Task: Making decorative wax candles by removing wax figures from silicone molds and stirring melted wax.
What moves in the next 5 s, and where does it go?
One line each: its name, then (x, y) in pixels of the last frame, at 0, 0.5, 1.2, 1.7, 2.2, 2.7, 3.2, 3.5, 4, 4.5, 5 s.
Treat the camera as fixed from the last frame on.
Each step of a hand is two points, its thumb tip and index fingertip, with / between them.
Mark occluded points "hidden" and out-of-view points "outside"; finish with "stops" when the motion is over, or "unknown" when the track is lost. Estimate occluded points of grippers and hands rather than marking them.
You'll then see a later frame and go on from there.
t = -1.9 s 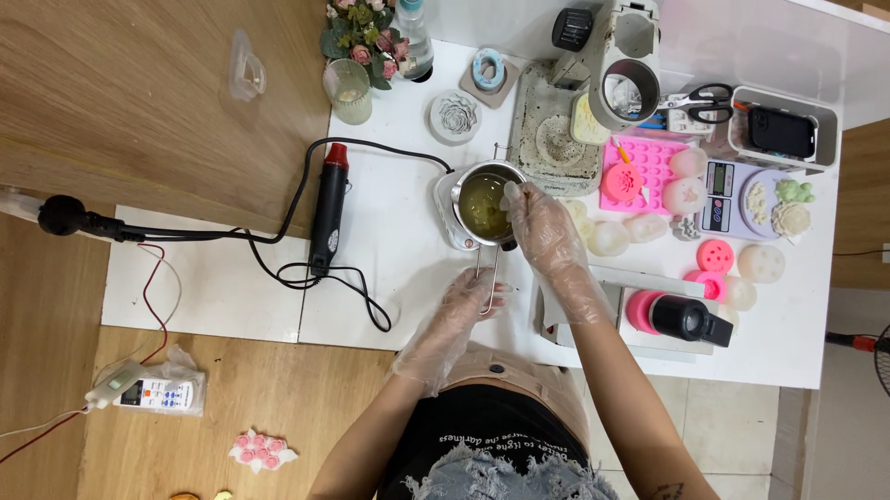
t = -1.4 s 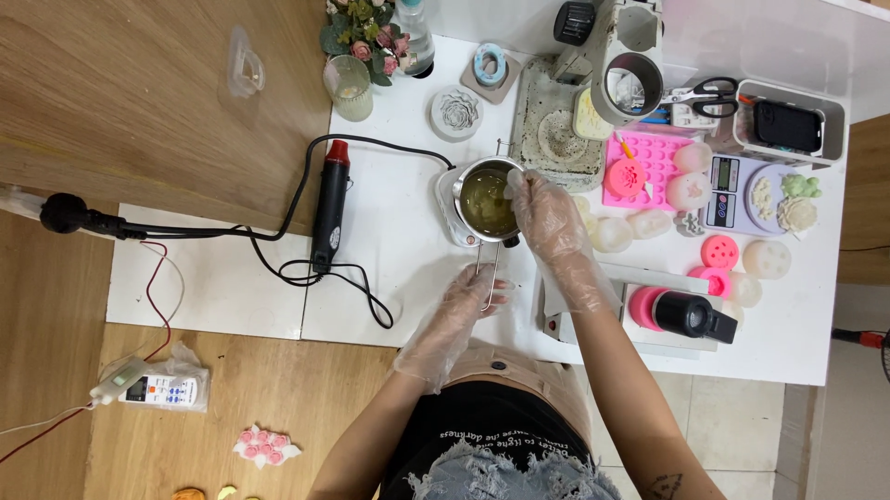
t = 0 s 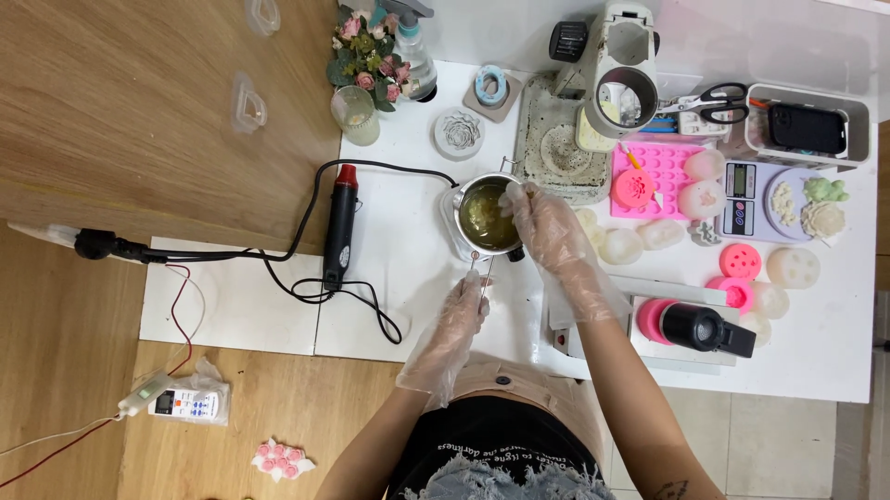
thin metal stirrer: (501, 211) (523, 201) (508, 216) (503, 216) (501, 212) (496, 213) (493, 210) (501, 209) (497, 211) (509, 206) (505, 217)
right hand: (520, 190)/(518, 203) (545, 187)/(538, 201) (520, 203)/(521, 215) (511, 203)/(513, 218) (510, 197)/(515, 213) (503, 200)/(510, 214) (500, 199)/(505, 211) (507, 195)/(511, 212) (500, 198)/(508, 211) (517, 190)/(519, 205) (522, 200)/(520, 214)

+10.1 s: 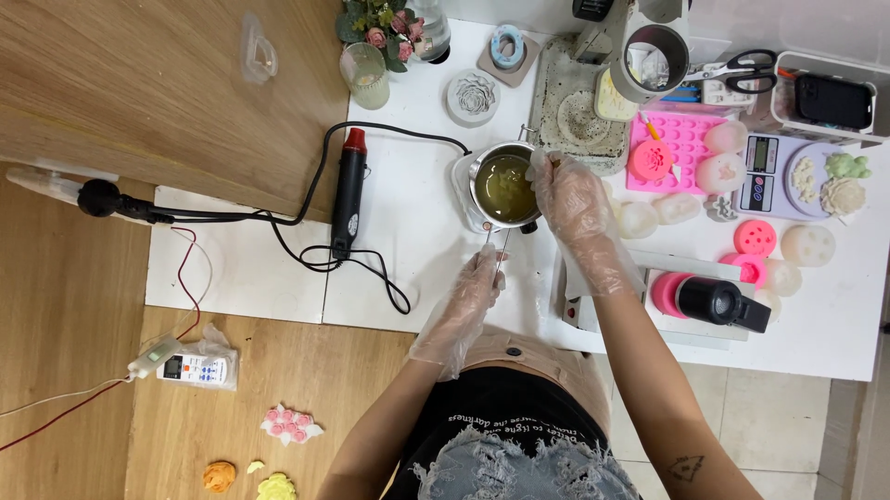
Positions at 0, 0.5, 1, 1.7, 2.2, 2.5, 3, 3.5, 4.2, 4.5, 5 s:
right hand: (539, 154)/(538, 179) (538, 157)/(542, 163) (550, 161)/(542, 173) (552, 161)/(545, 167) (554, 156)/(545, 167) (549, 153)/(543, 159) (535, 166)/(528, 173) (546, 165)/(541, 178) stops

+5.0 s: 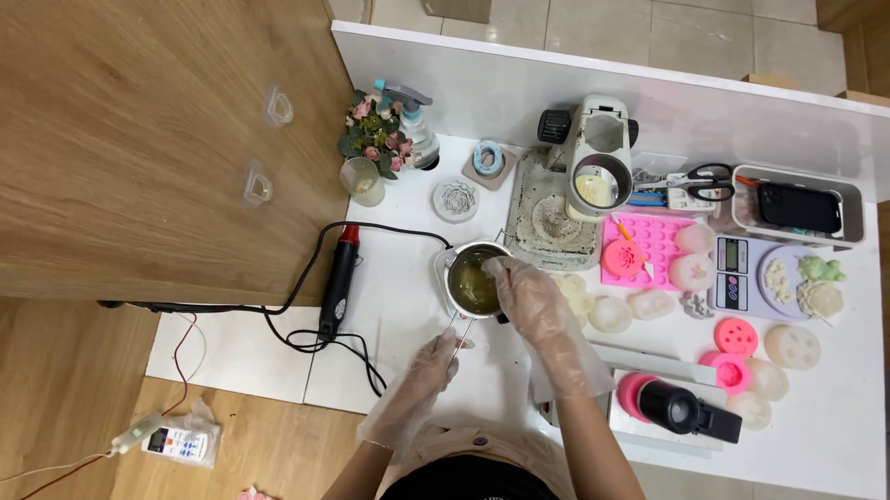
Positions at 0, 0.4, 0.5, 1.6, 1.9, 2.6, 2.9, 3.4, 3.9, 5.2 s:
left hand: (449, 331)/(470, 349) (452, 328)/(471, 352) (452, 329)/(470, 352) (443, 324)/(458, 349) (442, 324)/(454, 349) (443, 326)/(453, 348) (442, 326)/(453, 347) (441, 326)/(454, 343) (441, 327)/(451, 347) (440, 329)/(442, 357)

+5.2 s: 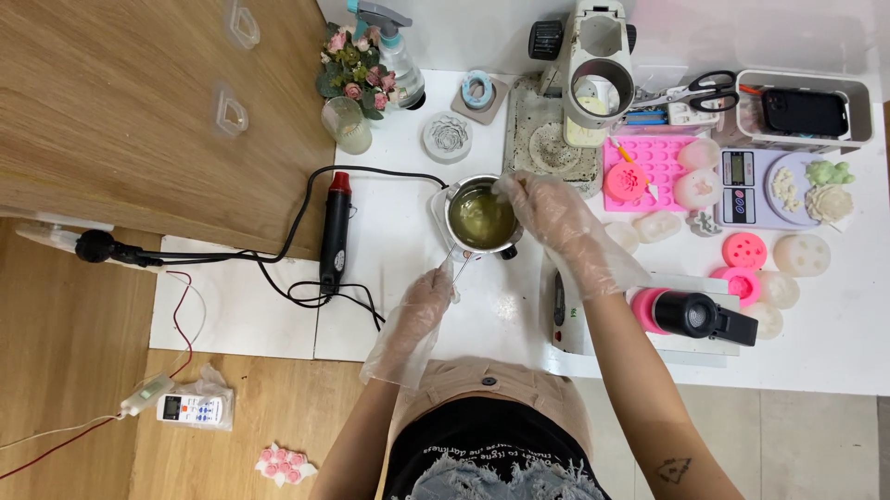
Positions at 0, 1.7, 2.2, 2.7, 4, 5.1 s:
thin metal stirrer: (496, 193) (502, 196) (505, 205) (516, 214) (509, 203) (492, 204)
right hand: (502, 183)/(502, 197) (523, 202)/(512, 202) (525, 200)/(511, 203) (532, 204)/(523, 207) (522, 189)/(513, 198) (510, 189)/(502, 199)

